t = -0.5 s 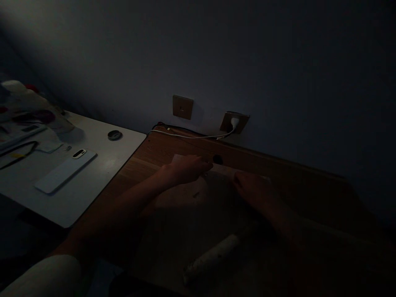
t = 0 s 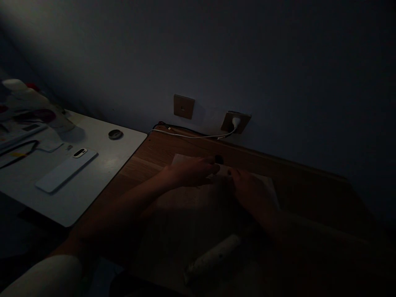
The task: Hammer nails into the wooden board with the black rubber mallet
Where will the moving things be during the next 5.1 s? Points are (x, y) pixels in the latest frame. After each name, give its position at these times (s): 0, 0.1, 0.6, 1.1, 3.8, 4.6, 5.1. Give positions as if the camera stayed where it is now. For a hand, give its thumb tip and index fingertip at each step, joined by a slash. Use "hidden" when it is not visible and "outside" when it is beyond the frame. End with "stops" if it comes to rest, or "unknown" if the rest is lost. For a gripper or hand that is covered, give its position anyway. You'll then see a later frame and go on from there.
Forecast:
white plastic bottle: (41, 106) (41, 106) (41, 106) (41, 106) (22, 110) (69, 199) outside
left hand: (210, 182)/(213, 176) (207, 176)/(210, 175) (205, 171)/(207, 173) (210, 185)/(209, 186) (57, 120)/(32, 113) unknown
right hand: (232, 181)/(226, 178) (231, 178)/(224, 178) (225, 182)/(217, 177) (218, 179)/(211, 179) unknown

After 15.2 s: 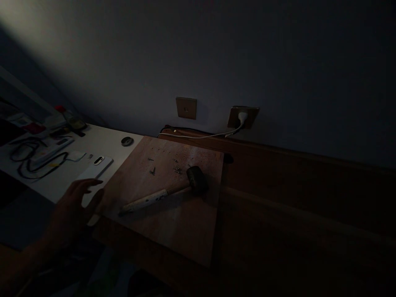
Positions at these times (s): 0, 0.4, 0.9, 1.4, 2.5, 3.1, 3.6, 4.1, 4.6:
square wooden board: (168, 191) (162, 192) (191, 207) (249, 234) (230, 216) stops
black rubber mallet: (168, 192) (168, 192) (168, 192) (168, 192) outside (282, 195) (246, 192) (239, 197) (240, 198)
left hand: (91, 192)/(101, 186) (114, 182)/(111, 174) (139, 199)/(141, 190) (179, 213)/(187, 208) (216, 231)/(216, 193) (203, 196)/(212, 197) (208, 190)/(210, 191) (210, 185)/(211, 187) (200, 167)/(205, 165)
right hand: (187, 216)/(189, 208) (214, 267)/(207, 242) (256, 279)/(251, 258) outside (342, 281)/(355, 263) (266, 196)/(273, 184) (236, 193)/(237, 180) (227, 196)/(232, 185) (225, 197)/(230, 187)

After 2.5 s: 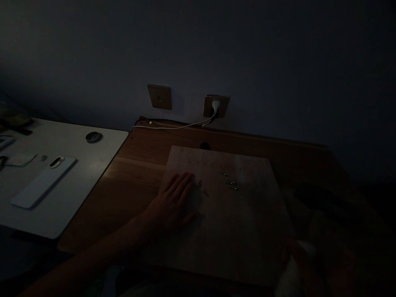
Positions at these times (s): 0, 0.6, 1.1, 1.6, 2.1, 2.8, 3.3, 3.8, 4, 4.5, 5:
black rubber mallet: (309, 243) (251, 174) (223, 177) (218, 182) (219, 184) (217, 184) (207, 183) (221, 180) stops
small metal nail: hidden hidden hidden hidden (187, 175) (187, 175) (187, 175) (185, 166) (184, 162) hidden hidden
left hand: (197, 215)/(195, 181) (184, 186)/(192, 186) (188, 179)/(191, 180) (190, 174)/(191, 176) (179, 158)/(184, 156) (182, 158)/(185, 158) (181, 160)/(185, 148) (186, 176)/(185, 175) (185, 173)/(185, 173) (183, 166)/(184, 167) (187, 159)/(189, 164)
right hand: (291, 231)/(299, 217) (237, 176)/(243, 166) (212, 178)/(214, 166) (205, 182)/(210, 172) (204, 183)/(208, 174) (202, 183)/(209, 174) (193, 181)/(194, 176) (206, 175)/(207, 179) (205, 176)/(209, 180) (205, 176)/(209, 182) (205, 178)/(209, 173)

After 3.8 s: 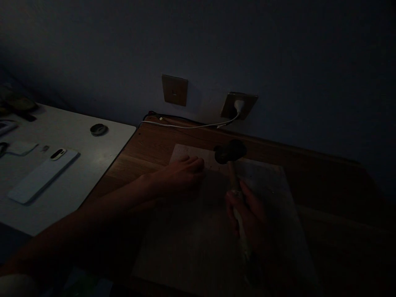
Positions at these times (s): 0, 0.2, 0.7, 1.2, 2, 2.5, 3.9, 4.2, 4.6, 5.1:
black rubber mallet: (236, 191) (238, 191) (237, 191) (235, 191) (229, 194) (228, 195) (261, 192) (244, 191) (237, 197) (235, 199)
small metal nail: (198, 172) (197, 168) hidden hidden (205, 157) hidden hidden hidden hidden hidden
left hand: (197, 183)/(196, 181) (197, 179)/(196, 179) (194, 172)/(196, 173) (200, 164)/(202, 169) (201, 166)/(208, 153) (200, 168)/(208, 151) (208, 167)/(212, 167) (209, 166)/(215, 164) (209, 167)/(220, 154) (209, 168)/(218, 154)
right hand: (224, 188)/(223, 190) (223, 189)/(225, 191) (223, 189)/(225, 195) (223, 191)/(223, 182) (219, 195)/(222, 182) (219, 194)/(219, 183) (248, 186)/(248, 191) (233, 188)/(232, 191) (231, 197)/(228, 186) (226, 199)/(226, 186)

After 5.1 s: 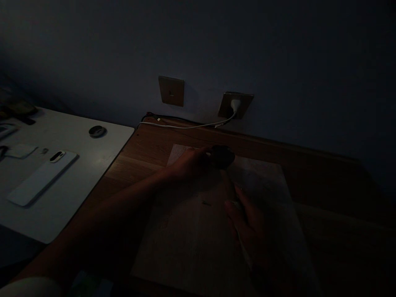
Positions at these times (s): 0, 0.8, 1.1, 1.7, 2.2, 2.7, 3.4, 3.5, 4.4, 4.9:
black rubber mallet: (233, 198) (300, 202) (290, 196) (277, 195) (264, 191) (249, 198) (243, 200) (244, 200) (284, 197) (281, 196)
left hand: (207, 167)/(216, 153) (238, 196)/(235, 196) (237, 191)/(236, 193) (214, 165)/(221, 166) (215, 166)/(219, 167) (214, 165)/(220, 166) (215, 168)/(223, 151) (215, 167)/(224, 151) (239, 186)/(241, 185) (225, 164)/(232, 166)
right hand: (224, 198)/(225, 185) (293, 187)/(291, 200) (278, 188)/(277, 194) (269, 187)/(264, 190) (255, 186)/(251, 192) (245, 197)/(238, 187) (236, 202)/(232, 189) (236, 202)/(232, 189) (276, 188)/(271, 198) (274, 190)/(266, 198)

